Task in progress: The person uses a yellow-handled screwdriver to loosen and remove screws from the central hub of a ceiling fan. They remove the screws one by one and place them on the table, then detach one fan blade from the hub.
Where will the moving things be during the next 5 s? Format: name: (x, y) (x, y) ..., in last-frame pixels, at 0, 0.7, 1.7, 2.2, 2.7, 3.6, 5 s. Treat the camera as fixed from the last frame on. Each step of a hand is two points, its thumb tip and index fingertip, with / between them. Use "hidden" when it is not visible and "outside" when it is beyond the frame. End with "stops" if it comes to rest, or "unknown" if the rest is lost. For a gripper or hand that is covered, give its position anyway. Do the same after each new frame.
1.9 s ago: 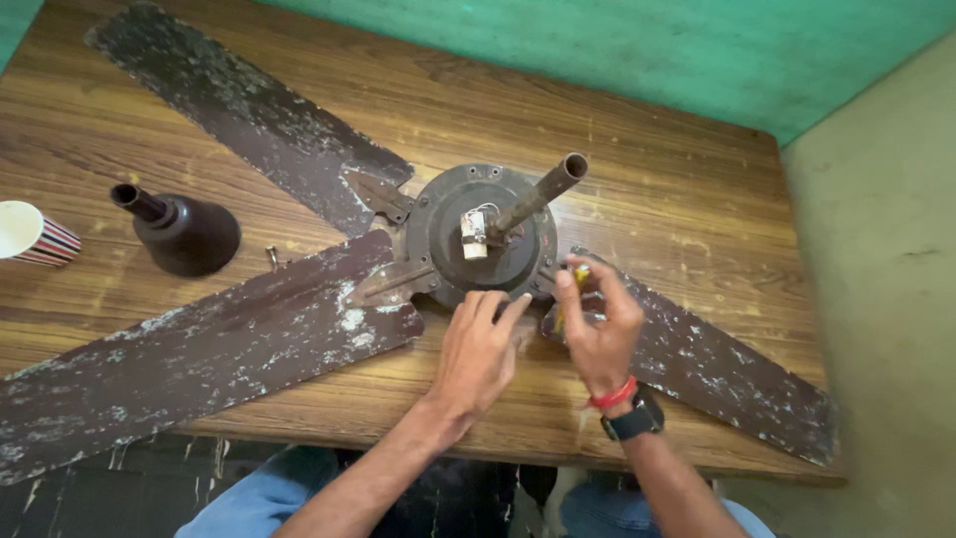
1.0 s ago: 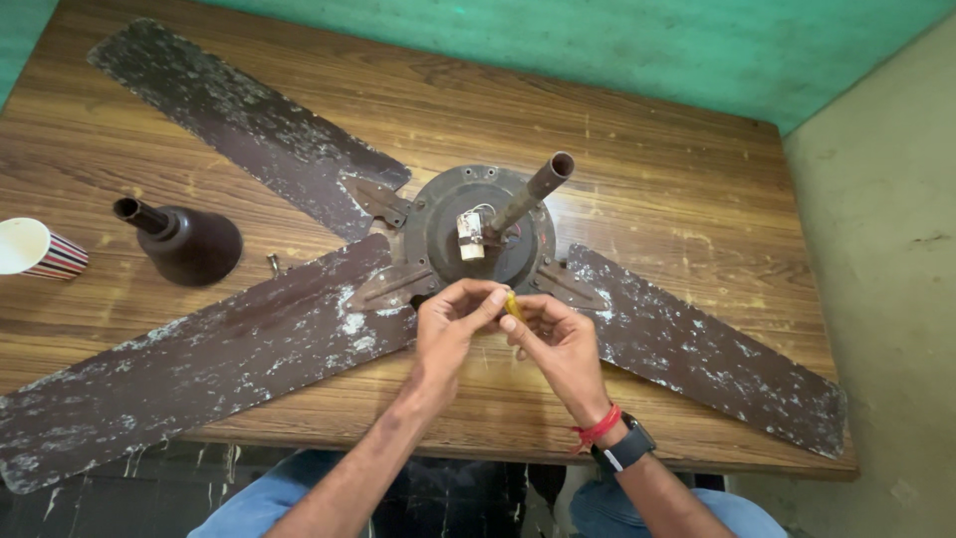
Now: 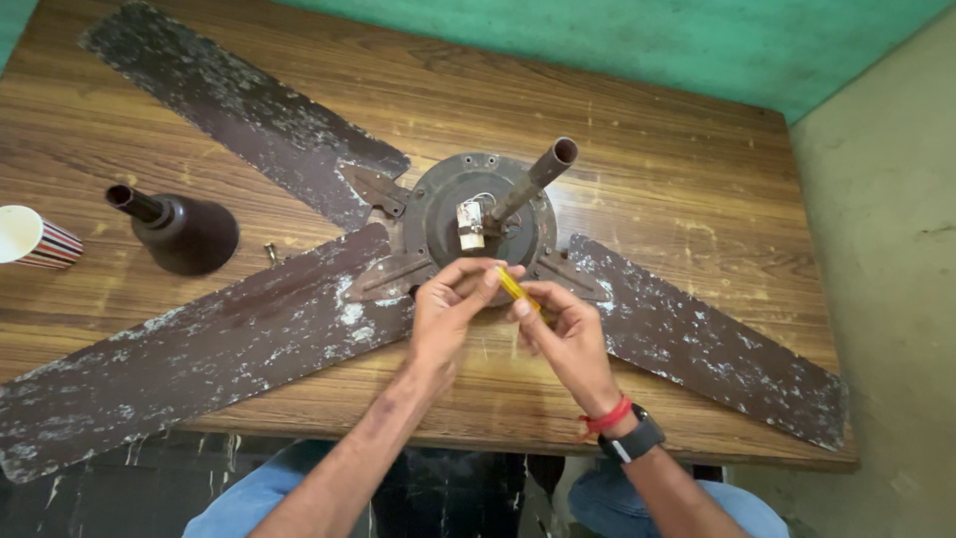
yellow-handled screwdriver: (517, 291) (511, 287) (507, 288) (505, 292) (504, 290) (610, 246) (586, 244)
left hand: (490, 276)/(501, 268) (488, 272)/(495, 247) (503, 286)/(507, 257) (501, 283)/(504, 263) (500, 282)/(501, 260) (518, 321)/(520, 281) (491, 338)/(511, 290)
right hand: (517, 304)/(509, 287) (514, 317)/(524, 284) (518, 304)/(507, 308) (512, 308)/(499, 315) (516, 309)/(505, 302) (597, 244)/(613, 232) (582, 245)/(602, 210)

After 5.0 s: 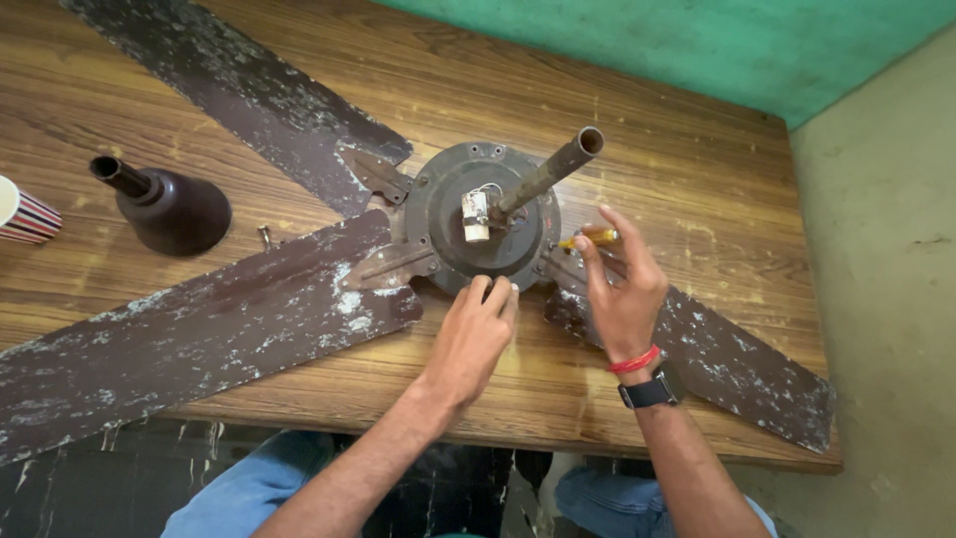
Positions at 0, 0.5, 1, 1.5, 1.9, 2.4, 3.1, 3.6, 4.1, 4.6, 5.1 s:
yellow-handled screwdriver: (586, 239) (582, 243) (583, 243) (581, 245) (581, 246) (579, 245) (580, 239) (585, 246) (567, 262) stops
left hand: (485, 332)/(507, 283) (479, 308)/(488, 278) (480, 314)/(489, 282) (485, 312)/(491, 285) (483, 311)/(490, 283) (482, 310)/(489, 284) (483, 314)/(491, 288) (493, 315)/(494, 296) (488, 308)/(495, 290) stops
right hand: (582, 240)/(604, 205) (577, 245)/(587, 228) (578, 243)/(588, 226) (573, 248)/(585, 229) (576, 247)/(584, 230) (573, 246)/(581, 233) (573, 237)/(584, 217) (636, 213)/(604, 254) (610, 207)/(590, 263) (652, 212)/(621, 263) (616, 209)/(594, 269)

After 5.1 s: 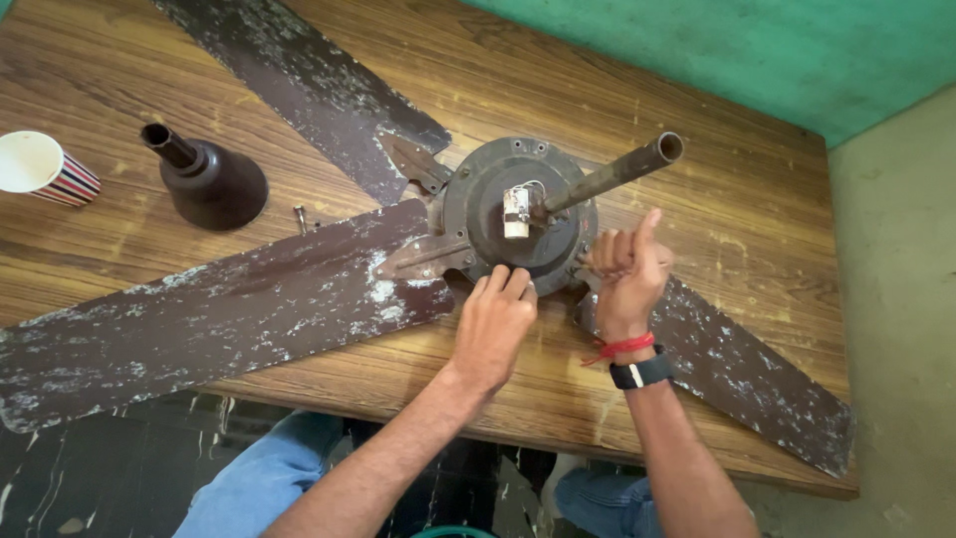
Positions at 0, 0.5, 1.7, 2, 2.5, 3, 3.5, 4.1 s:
left hand: (513, 307)/(526, 286) (514, 311)/(525, 287) (510, 311)/(521, 291) (526, 292)/(512, 250) (525, 316)/(485, 206) stops
right hand: (663, 215)/(633, 274) (627, 220)/(616, 281) (592, 270)/(610, 251) (604, 274)/(622, 248) (599, 274)/(619, 256) (604, 271)/(623, 254) (605, 268)/(624, 253) (597, 269)/(618, 239)

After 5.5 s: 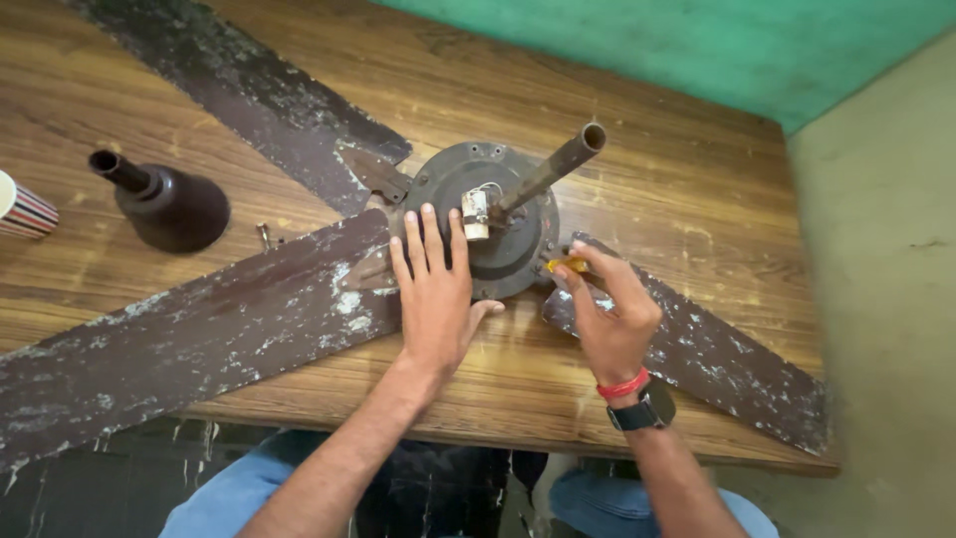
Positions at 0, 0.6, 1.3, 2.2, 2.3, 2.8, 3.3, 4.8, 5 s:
right hand: (563, 268)/(581, 241) (572, 267)/(575, 237) (572, 267)/(579, 237) (570, 265)/(583, 241) (572, 265)/(583, 242) (573, 264)/(587, 243) (576, 264)/(590, 244) (578, 264)/(590, 244) (583, 261)/(589, 245)

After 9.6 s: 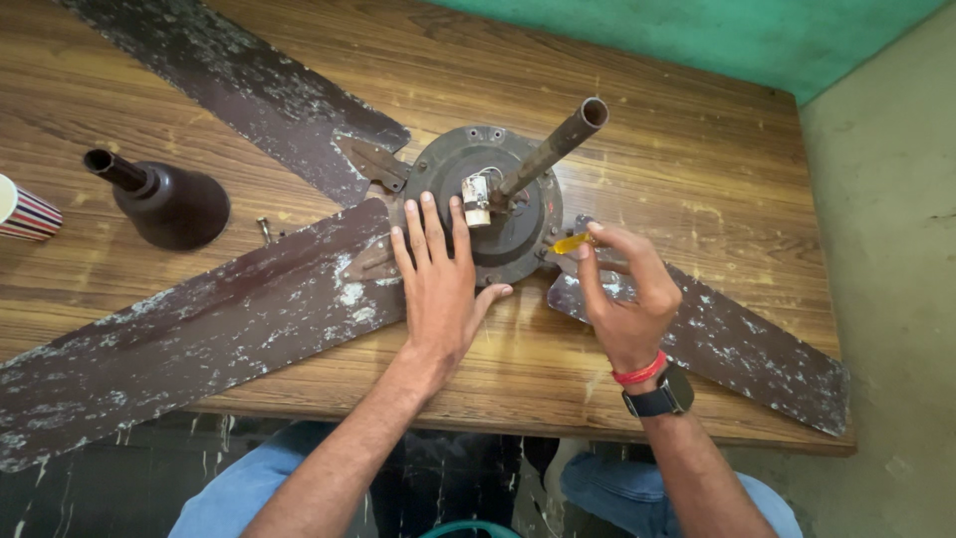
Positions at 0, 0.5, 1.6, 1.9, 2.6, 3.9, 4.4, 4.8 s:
left hand: (515, 291)/(450, 201) (514, 291)/(449, 200) (514, 290)/(450, 200) (514, 290)/(449, 201) (514, 290)/(449, 200) (521, 290)/(449, 200) (536, 319)/(532, 254) (532, 327)/(535, 256)

